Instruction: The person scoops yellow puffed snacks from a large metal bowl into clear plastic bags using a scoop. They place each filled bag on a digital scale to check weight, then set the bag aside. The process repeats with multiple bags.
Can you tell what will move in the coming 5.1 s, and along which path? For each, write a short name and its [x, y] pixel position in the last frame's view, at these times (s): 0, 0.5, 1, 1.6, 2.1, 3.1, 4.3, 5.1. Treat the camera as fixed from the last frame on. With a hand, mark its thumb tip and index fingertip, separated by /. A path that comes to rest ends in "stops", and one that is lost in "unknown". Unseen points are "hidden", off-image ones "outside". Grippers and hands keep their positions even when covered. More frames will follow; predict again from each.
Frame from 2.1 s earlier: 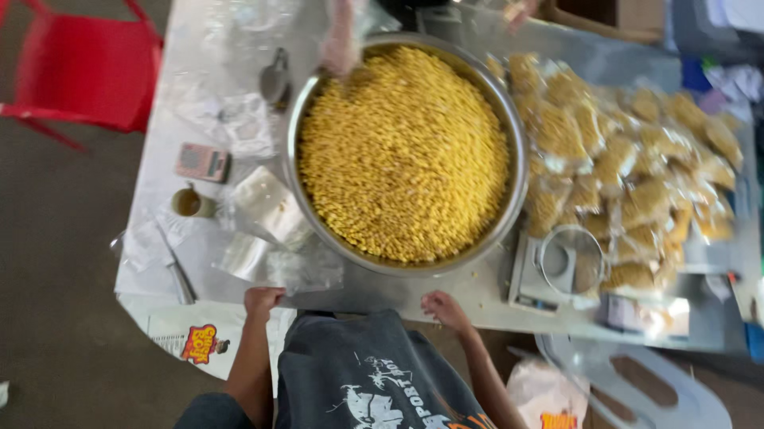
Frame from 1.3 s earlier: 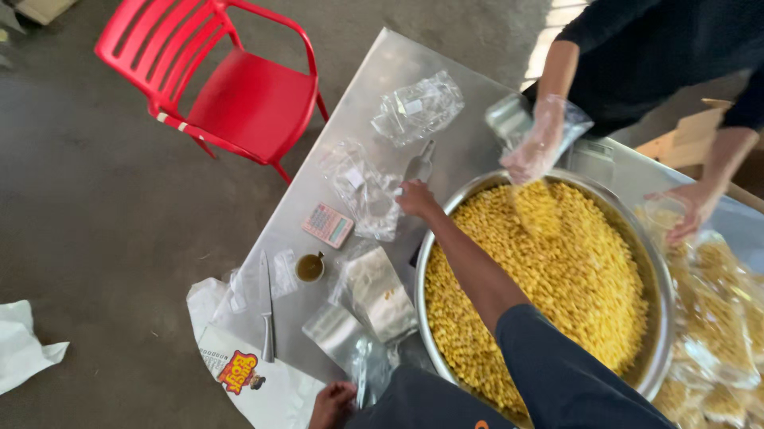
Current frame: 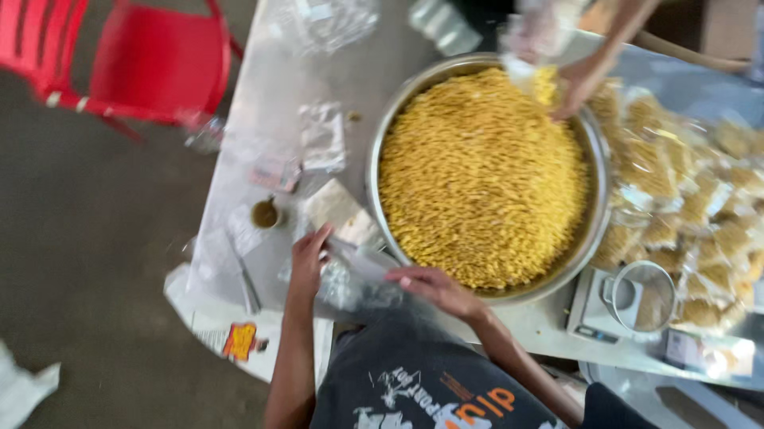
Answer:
grey plastic scoop: [364, 260] [377, 305] [350, 298] [320, 266] stops
left hand: [324, 230]/[333, 236] [364, 297]/[363, 298] [347, 309]/[341, 313] [450, 373]/[444, 368] [492, 382]/[488, 384] outside [709, 377]/[699, 374] [719, 419]/[708, 415]
right hand: [402, 282]/[389, 279] [488, 367]/[491, 361] outside outside outside [722, 359]/[722, 361] outside outside

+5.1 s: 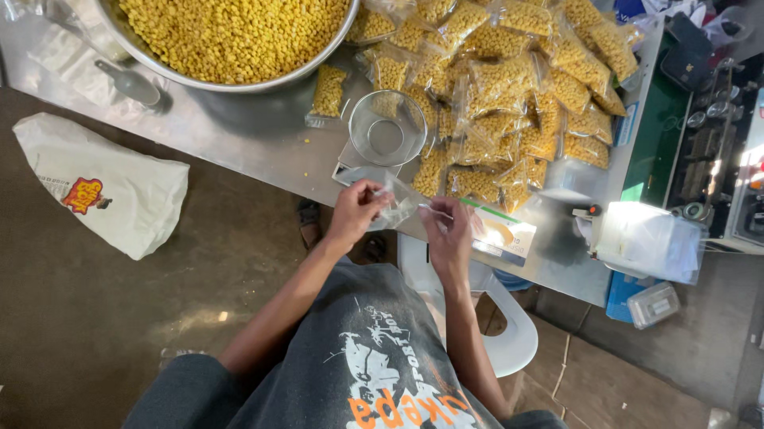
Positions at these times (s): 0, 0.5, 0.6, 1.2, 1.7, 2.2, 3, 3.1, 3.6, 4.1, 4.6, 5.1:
small clear plastic bag: hidden hidden hidden hidden hidden hidden hidden hidden hidden hidden [9, 19] outside
left hand: [390, 194]/[386, 194] [362, 206]/[362, 195] [341, 208]/[341, 197] [113, 173]/[105, 166] outside outside outside outside outside outside outside outside
right hand: [425, 210]/[434, 204] [372, 194]/[363, 171] [357, 184]/[348, 163] [120, 116]/[87, 97] outside outside outside outside outside [39, 10]/[35, 38] [45, 15]/[29, 15] [21, 38]/[36, 50]

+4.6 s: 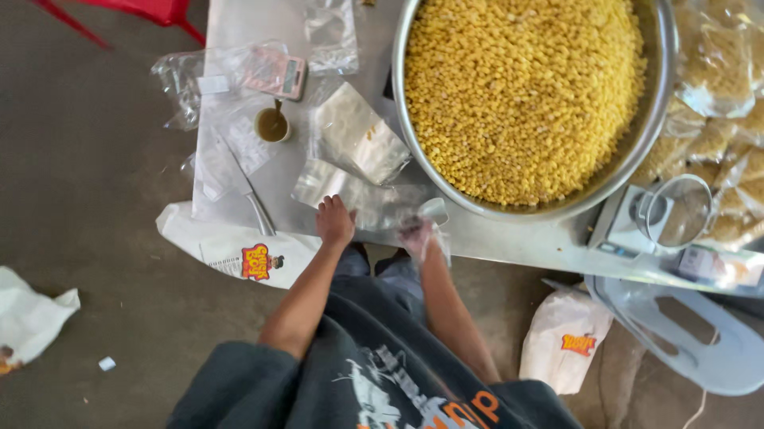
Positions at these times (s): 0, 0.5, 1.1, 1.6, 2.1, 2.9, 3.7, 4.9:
grey plastic scoop: [430, 213] [461, 230] [496, 190] [545, 189] [567, 183] [591, 171] [654, 162] [616, 161]
small clear plastic bag: [372, 209] [392, 223] [483, 248] [536, 259] [558, 230] [568, 194] [599, 152] [557, 135]
left hand: [352, 214]/[340, 204] [377, 210]/[370, 212] [495, 242]/[487, 244] [549, 247]/[533, 248] [560, 231]/[549, 226] [578, 223]/[570, 218] [567, 181]/[559, 178] [580, 149]/[572, 132]
right hand: [419, 207]/[410, 211] [453, 257]/[449, 257] [496, 238]/[491, 228] [554, 240]/[545, 224] [571, 223]/[565, 223] [581, 209]/[582, 206] [642, 214]/[622, 202] [626, 222]/[597, 202]

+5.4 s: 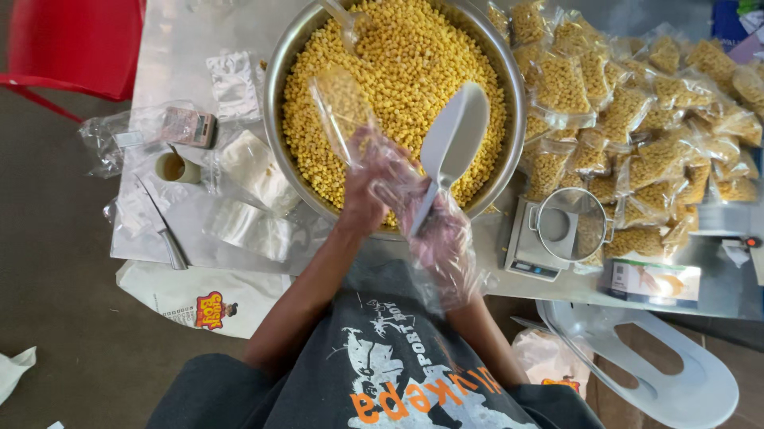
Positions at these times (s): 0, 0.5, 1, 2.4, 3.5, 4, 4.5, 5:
grey plastic scoop: [452, 143] [415, 142] [423, 131] [458, 159] [441, 157] [443, 150] [442, 134] [436, 128]
small clear plastic bag: [347, 119] [327, 124] [338, 152] [356, 173] [340, 177] [346, 152] [348, 143] [356, 141]
left hand: [384, 161]/[368, 129] [346, 151]/[347, 96] [355, 147]/[331, 120] [400, 205]/[379, 155] [381, 193]/[361, 141] [405, 182]/[396, 123] [409, 169]/[405, 111] [412, 170]/[408, 111]
right hand: [439, 191]/[425, 184] [416, 193]/[409, 176] [423, 182]/[416, 166] [489, 173]/[481, 173] [471, 167]/[467, 172] [484, 152]/[479, 146] [474, 134]/[478, 124] [463, 119]/[477, 106]

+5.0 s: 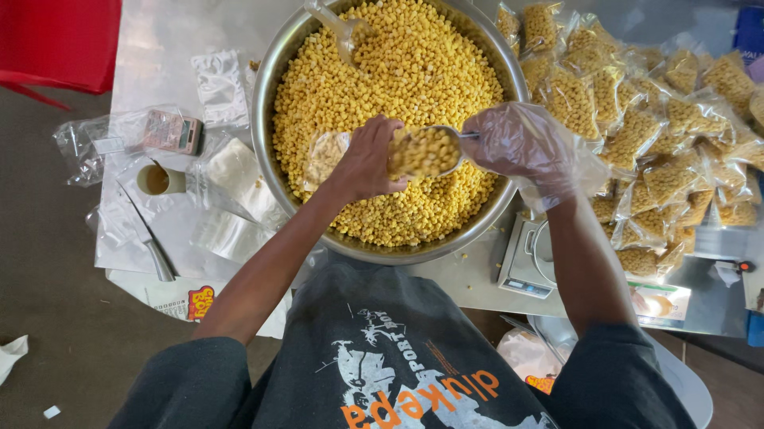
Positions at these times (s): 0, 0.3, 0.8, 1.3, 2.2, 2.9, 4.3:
grey plastic scoop: [430, 151] [428, 149] [440, 138] [425, 146] [458, 172] [441, 169] [416, 172]
small clear plastic bag: [346, 157] [357, 155] [386, 149] [392, 156] [339, 164] [360, 170] [370, 171]
left hand: [404, 189]/[401, 128] [410, 185]/[405, 124] [418, 180]/[404, 119] [420, 181]/[401, 117] [363, 167]/[334, 122] [383, 198]/[373, 145] [387, 187]/[362, 136]
right hand: [458, 145]/[473, 129] [453, 136]/[468, 129] [476, 115]/[481, 111] [458, 129]/[461, 143] [489, 180]/[486, 189] [469, 178]/[467, 175] [431, 189]/[436, 187]

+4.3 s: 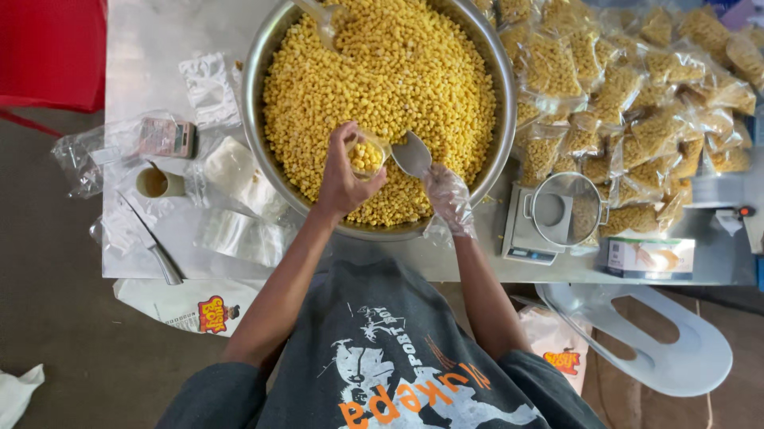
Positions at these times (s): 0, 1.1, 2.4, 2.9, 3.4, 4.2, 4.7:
small clear plastic bag: [364, 156] [570, 230] [567, 220] [567, 220] [567, 220] [567, 218] [562, 221]
left hand: [384, 173]/[354, 124] [441, 242]/[444, 201] [405, 248]/[403, 241] [413, 249]/[410, 242] [422, 246]/[420, 239] [418, 249]/[416, 243] [410, 258]/[407, 251]
right hand: [429, 172]/[435, 170] [568, 241]/[561, 238] [546, 270]/[556, 263] [560, 255]/[565, 257] [567, 241]/[576, 242] [558, 244]/[572, 240] [565, 253]/[564, 251]

